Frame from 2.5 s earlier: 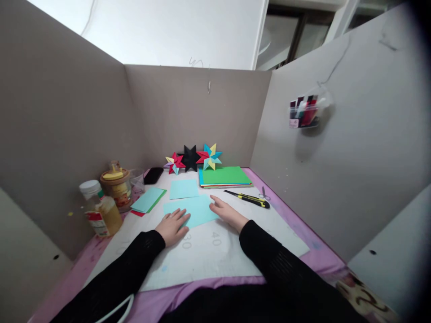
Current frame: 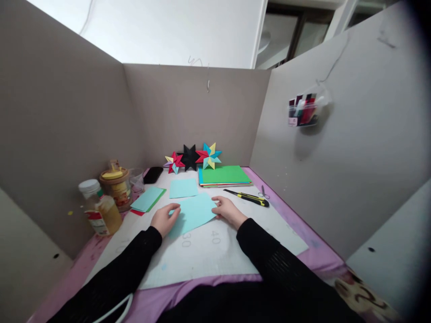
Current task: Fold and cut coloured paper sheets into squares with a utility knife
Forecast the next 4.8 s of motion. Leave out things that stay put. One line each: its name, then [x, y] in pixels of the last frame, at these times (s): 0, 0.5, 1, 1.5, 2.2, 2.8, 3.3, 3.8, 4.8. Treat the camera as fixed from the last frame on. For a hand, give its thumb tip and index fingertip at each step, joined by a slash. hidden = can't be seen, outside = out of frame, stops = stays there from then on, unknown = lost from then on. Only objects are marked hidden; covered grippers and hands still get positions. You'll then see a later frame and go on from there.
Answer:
large light blue paper sheet: [191, 213] [194, 203] [198, 206] [198, 231] [190, 207] [191, 197] [189, 200] [163, 187] [161, 188]
small light blue paper sheet: [184, 188] [184, 188] [184, 188] [184, 188] [184, 188] [184, 188] [184, 188] [184, 188] [177, 177]
left hand: [179, 210]/[181, 208] [175, 204]/[168, 193] [179, 208]/[179, 204] [168, 199]/[182, 199] [184, 203]/[185, 195] [183, 200]/[185, 197] [182, 202]/[184, 198] [165, 199]/[164, 193] [162, 199]/[159, 193]
right hand: [213, 210]/[212, 198] [220, 199]/[217, 186] [220, 196]/[220, 188] [213, 216]/[212, 213] [206, 200]/[204, 196] [201, 200]/[199, 194] [203, 198]/[200, 195] [208, 191]/[207, 189] [191, 186]/[193, 184]

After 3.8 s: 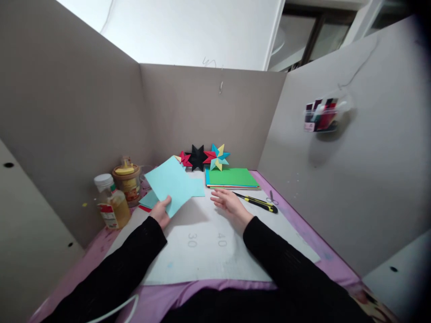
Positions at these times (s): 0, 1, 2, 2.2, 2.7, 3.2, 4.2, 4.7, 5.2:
large light blue paper sheet: [171, 185] [169, 186] [192, 189] [193, 196] [193, 194] [194, 197] [194, 196] [194, 199] [195, 211]
small light blue paper sheet: [197, 187] [187, 176] [217, 186] hidden hidden hidden hidden hidden hidden
left hand: [173, 197]/[172, 191] [170, 196]/[167, 190] [186, 201]/[187, 197] [186, 200]/[186, 195] [186, 199]/[186, 195] [185, 198]/[184, 193] [180, 190]/[182, 184] [179, 195]/[182, 191] [177, 195]/[180, 192]
right hand: [216, 192]/[215, 190] [199, 186]/[200, 184] [208, 194]/[207, 188] [205, 199]/[205, 190] [205, 197]/[204, 190] [206, 196]/[206, 186] [208, 188]/[206, 183] [209, 190]/[207, 187] [212, 193]/[209, 193]

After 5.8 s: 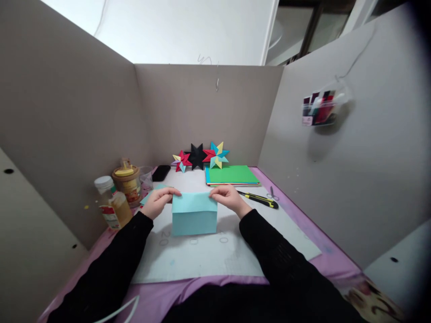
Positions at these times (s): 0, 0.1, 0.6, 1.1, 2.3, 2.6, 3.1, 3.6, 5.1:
large light blue paper sheet: [195, 214] [195, 213] [189, 202] [189, 211] [206, 176] [194, 186] [192, 198] [201, 189] [173, 168]
left hand: [174, 194]/[180, 195] [176, 195]/[180, 196] [181, 195]/[179, 194] [192, 201]/[189, 197] [189, 195]/[188, 188] [188, 199]/[188, 197] [190, 210]/[190, 202] [186, 202]/[181, 191] [149, 173]/[148, 172]
right hand: [214, 196]/[210, 198] [212, 197]/[209, 199] [202, 196]/[197, 195] [198, 200]/[195, 201] [210, 189]/[212, 187] [206, 194]/[208, 191] [204, 201]/[202, 196] [211, 192]/[211, 190] [213, 192]/[212, 186]

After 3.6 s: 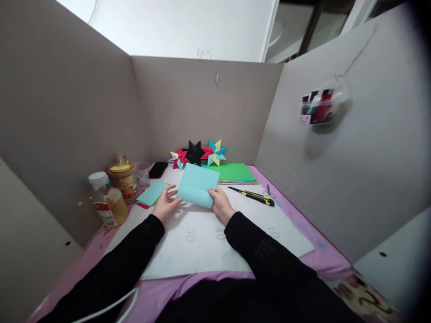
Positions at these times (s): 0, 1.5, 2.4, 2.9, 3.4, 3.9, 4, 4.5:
large light blue paper sheet: [198, 186] [169, 164] [190, 191] [186, 187] [188, 195] [190, 193] [190, 193] [189, 188]
small light blue paper sheet: hidden [201, 186] [211, 186] [209, 184] hidden hidden hidden hidden
left hand: [182, 199]/[177, 188] [144, 169]/[143, 168] [183, 198]/[182, 196] [181, 198]/[178, 189] [186, 202]/[185, 196] [185, 206]/[185, 200] [185, 206]/[185, 200] [186, 201]/[184, 194]
right hand: [208, 189]/[208, 187] [210, 189]/[209, 183] [206, 191]/[206, 187] [201, 195]/[201, 189] [199, 201]/[198, 193] [201, 200]/[200, 193] stops

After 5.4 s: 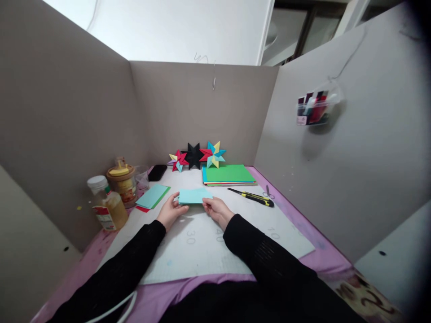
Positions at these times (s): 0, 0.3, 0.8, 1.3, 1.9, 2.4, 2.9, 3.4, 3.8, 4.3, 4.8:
large light blue paper sheet: [195, 196] [195, 195] [193, 191] [194, 192] [187, 185] [188, 187] [191, 188] [191, 189] [183, 182] [187, 180] [188, 184]
left hand: [189, 207]/[181, 192] [189, 206]/[184, 200] [187, 202]/[181, 200] [184, 202]/[178, 198] [183, 200]/[177, 191] [182, 201]/[180, 193] [184, 201]/[182, 193] [185, 200]/[183, 199] [181, 197]/[180, 196] stops
right hand: [202, 199]/[205, 198] [202, 198]/[205, 196] [201, 195]/[205, 192] [201, 196]/[204, 193] [203, 196]/[207, 182] [204, 195]/[207, 194] [206, 193]/[210, 197] [206, 192]/[211, 193] [188, 202]/[190, 202] [198, 194]/[203, 196] [218, 182]/[219, 182]

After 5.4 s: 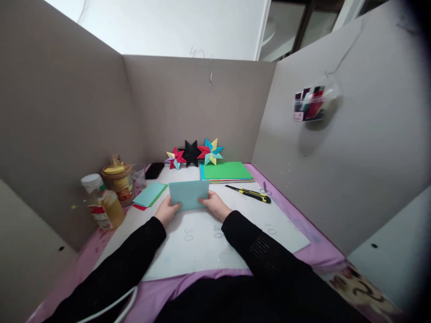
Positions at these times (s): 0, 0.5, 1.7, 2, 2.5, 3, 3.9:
large light blue paper sheet: [189, 195] [190, 194] [192, 184] [193, 185] [193, 190] [191, 194] [177, 186]
left hand: [184, 203]/[182, 192] [184, 198]/[184, 195] [185, 198]/[185, 204] [172, 191]/[170, 193] [182, 199]/[181, 192] [187, 202]/[185, 195] [177, 196]/[175, 188]

